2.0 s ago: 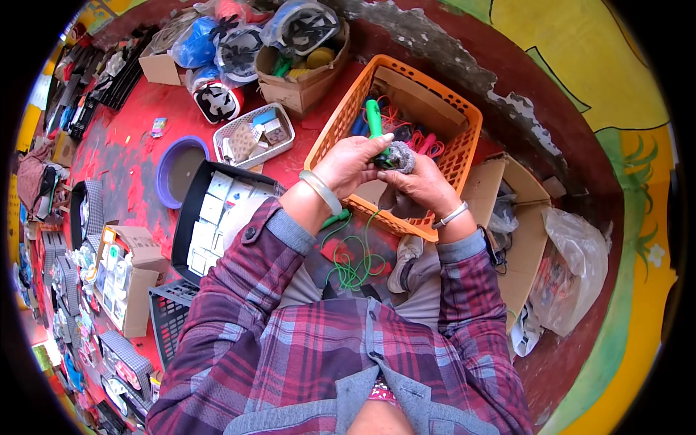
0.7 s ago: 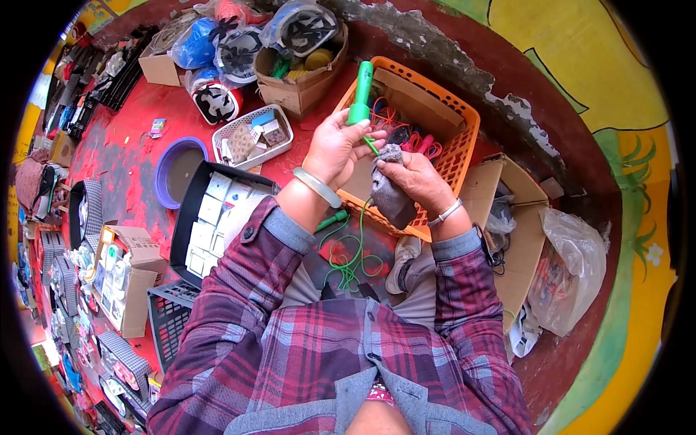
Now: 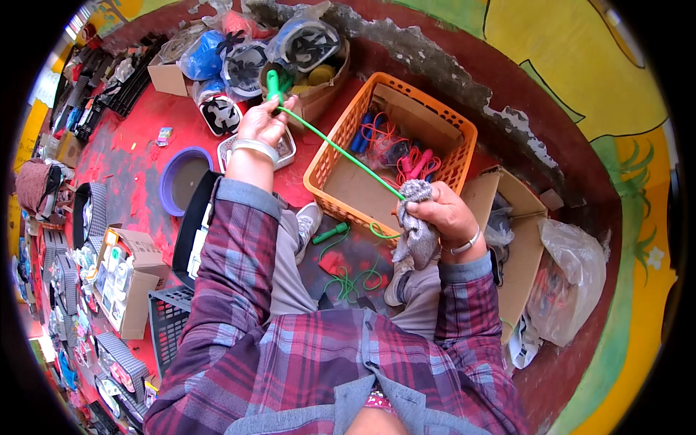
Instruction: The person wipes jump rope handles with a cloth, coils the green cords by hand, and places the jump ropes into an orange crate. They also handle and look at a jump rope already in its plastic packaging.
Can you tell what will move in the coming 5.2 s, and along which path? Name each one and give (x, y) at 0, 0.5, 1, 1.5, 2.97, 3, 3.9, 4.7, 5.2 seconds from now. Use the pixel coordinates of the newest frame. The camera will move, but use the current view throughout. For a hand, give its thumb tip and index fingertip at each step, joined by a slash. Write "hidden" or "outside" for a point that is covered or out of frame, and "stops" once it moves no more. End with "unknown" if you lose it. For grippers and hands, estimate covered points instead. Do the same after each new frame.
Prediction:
green jump rope: (326, 140) (334, 135) (379, 205) (341, 224) (295, 247) (292, 242) (280, 247) (294, 333) (274, 313)
gray cloth: (416, 223) (398, 199) (404, 195) (379, 214) (416, 372) (418, 373) (397, 331) (334, 358) (370, 366)
left hand: (275, 96)/(281, 96) (303, 120)/(305, 123) (395, 159)/(383, 167) (390, 149)/(365, 164) (202, 97)/(188, 114) (201, 96)/(188, 112) (181, 184)/(182, 193) (288, 345)/(281, 331) (206, 276)/(202, 277)
right hand: (409, 208)/(402, 211) (404, 169)/(393, 177) (392, 175)/(388, 165) (371, 185)/(362, 189) (404, 354)/(408, 359) (409, 355)/(411, 361) (383, 302)/(385, 313) (297, 345)/(312, 336) (339, 350)/(350, 352)

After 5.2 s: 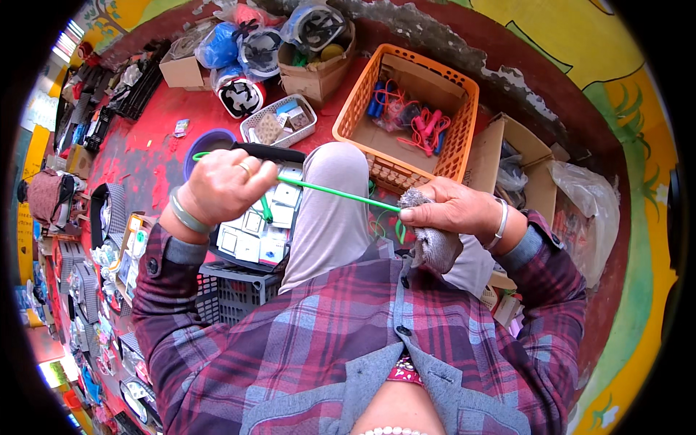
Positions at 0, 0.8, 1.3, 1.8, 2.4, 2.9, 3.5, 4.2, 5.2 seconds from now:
green jump rope: (337, 192) (315, 173) (334, 170) (356, 105) (363, 177) (337, 156) (325, 132) (321, 140) (392, 140)
gray cloth: (433, 237) (467, 222) (490, 212) (434, 197) (392, 218) (416, 220) (455, 199) (485, 197) (446, 192)
left hand: (265, 176)/(263, 173) (177, 159)/(178, 150) (182, 183)/(182, 177) (287, 140)/(285, 137) (314, 109)/(330, 124) (224, 81)/(238, 91) (168, 82)/(178, 85) (132, 124)/(136, 122) (401, 208)/(411, 198)
right hand: (403, 217)/(411, 233) (444, 204)/(451, 217) (471, 192)/(481, 204) (422, 154)/(418, 176) (369, 188)/(375, 207) (395, 197)/(403, 211) (437, 176)/(440, 188) (466, 176)/(471, 187) (480, 144)/(443, 153)

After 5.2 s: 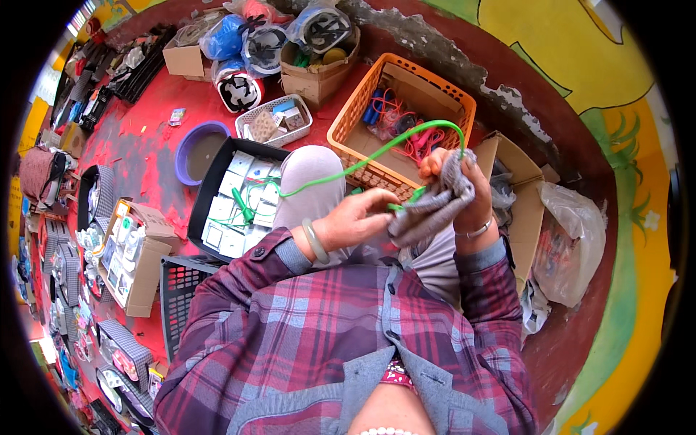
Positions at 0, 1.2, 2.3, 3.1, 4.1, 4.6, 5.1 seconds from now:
green jump rope: (386, 149) (398, 173) (382, 188) (322, 155) (352, 102) (362, 158) (354, 154)
gray cloth: (435, 204) (419, 214) (466, 241) (482, 231) (393, 193) (387, 214) (395, 218)
left hand: (389, 216)/(399, 208) (389, 169)/(389, 162) (310, 167)/(287, 154) (155, 119)/(150, 116) (311, 157)/(329, 160) (350, 123)/(367, 149) (291, 74)/(305, 91)
right hand: (473, 160)/(435, 166) (399, 179)/(398, 185) (451, 233)/(447, 237) (469, 218)/(469, 232) (399, 149)/(387, 167) (376, 173)/(367, 190) (378, 190)/(374, 209)

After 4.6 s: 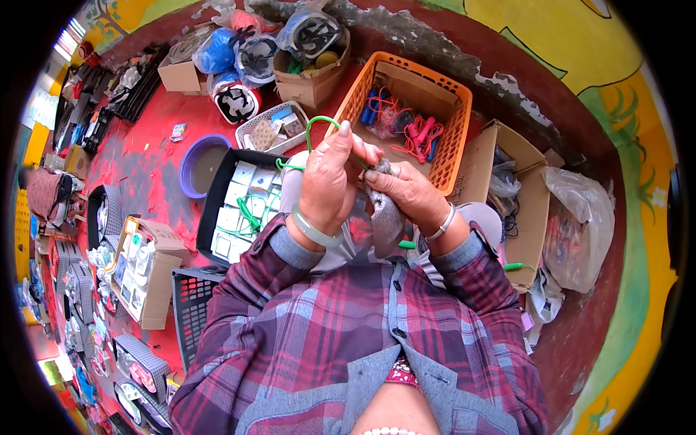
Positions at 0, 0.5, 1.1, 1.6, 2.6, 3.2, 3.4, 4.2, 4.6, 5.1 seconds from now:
green jump rope: (353, 159) (346, 155) (313, 147) (296, 150) (378, 226) (373, 173) (377, 169) (422, 84) (425, 116) (435, 87)
gray cloth: (384, 212) (393, 215) (406, 228) (414, 230) (422, 182) (477, 160) (465, 162) (431, 104) (438, 104) (448, 109)
left hand: (338, 125)/(358, 150) (279, 83)/(292, 98) (194, 69)/(207, 75) (167, 89)/(174, 90) (408, 208)/(415, 202) (376, 194)/(377, 186) (378, 187)/(381, 178) (416, 123)/(414, 113) (427, 126)/(421, 118) (441, 121)/(439, 136)
right hand: (369, 173)/(362, 190) (374, 189)/(372, 208) (391, 208)/(389, 223) (398, 210)/(397, 225) (455, 141)/(423, 153) (509, 152)/(487, 142) (504, 150)/(478, 137) (444, 88)/(444, 86) (449, 90)/(438, 88) (459, 94)/(437, 92)

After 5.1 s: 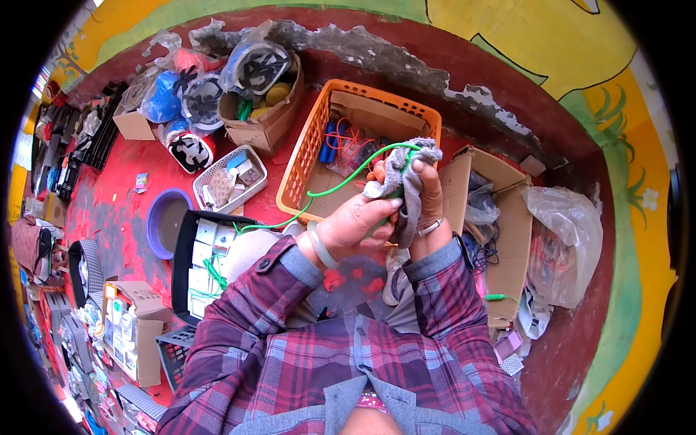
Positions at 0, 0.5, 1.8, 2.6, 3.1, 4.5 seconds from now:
green jump rope: (389, 152) (372, 165) (398, 145) (404, 144) (391, 133) (307, 149)
gray cloth: (406, 183) (389, 187) (372, 172) (380, 186) (380, 175) (407, 163)
left hand: (398, 198)/(397, 215) (377, 208)/(369, 197) (355, 201)/(349, 187) (370, 199)/(365, 186) (335, 146)/(345, 145) (272, 128)/(298, 132)
right hand: (421, 162)/(392, 159) (395, 158)/(392, 158) (365, 165)/(364, 159) (381, 156)/(378, 154) (373, 166)/(370, 157) (401, 153)/(406, 143)

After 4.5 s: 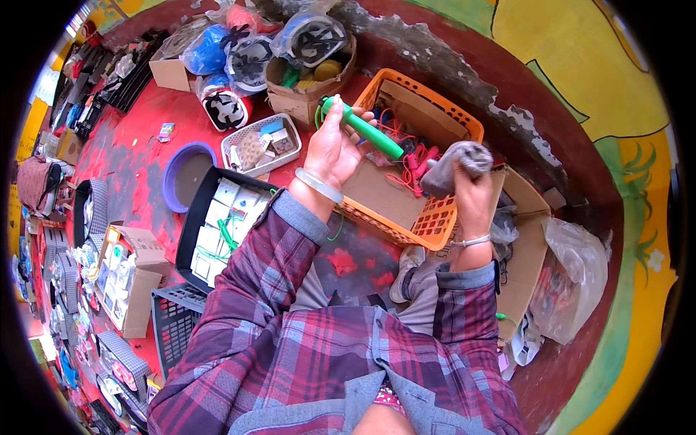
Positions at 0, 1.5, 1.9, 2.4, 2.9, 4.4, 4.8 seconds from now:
green jump rope: (364, 128) (390, 207) (367, 232) (367, 249) (356, 270) (367, 302) (372, 280)
gray cloth: (457, 166) (410, 277) (392, 297) (387, 270) (403, 331) (380, 284) (386, 281)
left hand: (335, 99)/(359, 110) (410, 237)/(435, 224) (394, 247)/(407, 248) (376, 228)/(379, 232) (367, 230)/(363, 226) (361, 290)/(364, 281) (363, 288)/(355, 279)
right hand: (455, 156)/(460, 148) (402, 247)/(384, 226) (378, 283)/(371, 255) (383, 276)/(399, 275) (395, 301)/(387, 301) (392, 261)/(390, 264) (381, 273)/(386, 261)

